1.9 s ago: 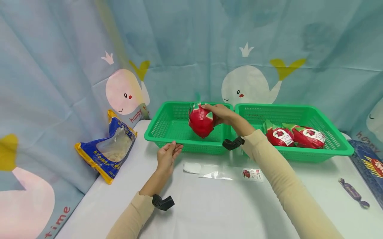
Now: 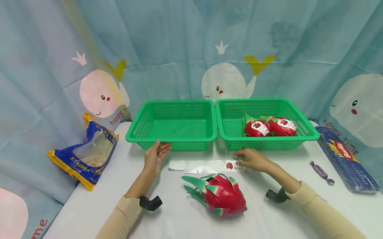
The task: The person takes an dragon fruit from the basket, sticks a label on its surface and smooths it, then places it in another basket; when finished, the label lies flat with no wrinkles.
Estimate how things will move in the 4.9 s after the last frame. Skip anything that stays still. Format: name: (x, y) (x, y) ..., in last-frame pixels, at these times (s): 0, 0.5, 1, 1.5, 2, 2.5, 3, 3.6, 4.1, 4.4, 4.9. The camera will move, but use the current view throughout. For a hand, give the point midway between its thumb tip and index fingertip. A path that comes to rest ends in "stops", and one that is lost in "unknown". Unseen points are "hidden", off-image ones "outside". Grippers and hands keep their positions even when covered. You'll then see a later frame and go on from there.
white label with red fruit picture: (233, 165) (234, 165) (230, 157) (228, 158) (227, 158) (237, 143) (230, 156) (230, 173) (234, 195) stops
left hand: (158, 142) (192, 156) (212, 152) (210, 151) (210, 149) (210, 153) (219, 150) (220, 170) (221, 192) (223, 190) (226, 196)
right hand: (232, 161) (233, 166) (228, 155) (220, 149) (219, 152) (234, 136) (223, 150) (235, 169) (236, 190) (238, 188) (238, 193)

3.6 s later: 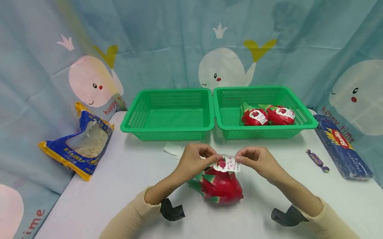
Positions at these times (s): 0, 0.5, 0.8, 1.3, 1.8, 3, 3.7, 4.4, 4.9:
red dragon fruit with green tips: (220, 185) (220, 185) (222, 184) (221, 184) (220, 184) (217, 183) (216, 183) (231, 114) (235, 112)
white label with red fruit picture: (227, 164) (231, 186) (230, 185) (231, 184) (229, 186) (225, 185) (224, 184) (238, 114) (238, 113)
left hand: (217, 161) (218, 183) (221, 181) (223, 187) (222, 188) (165, 134) (156, 132) stops
right hand: (232, 160) (233, 180) (235, 178) (235, 184) unknown

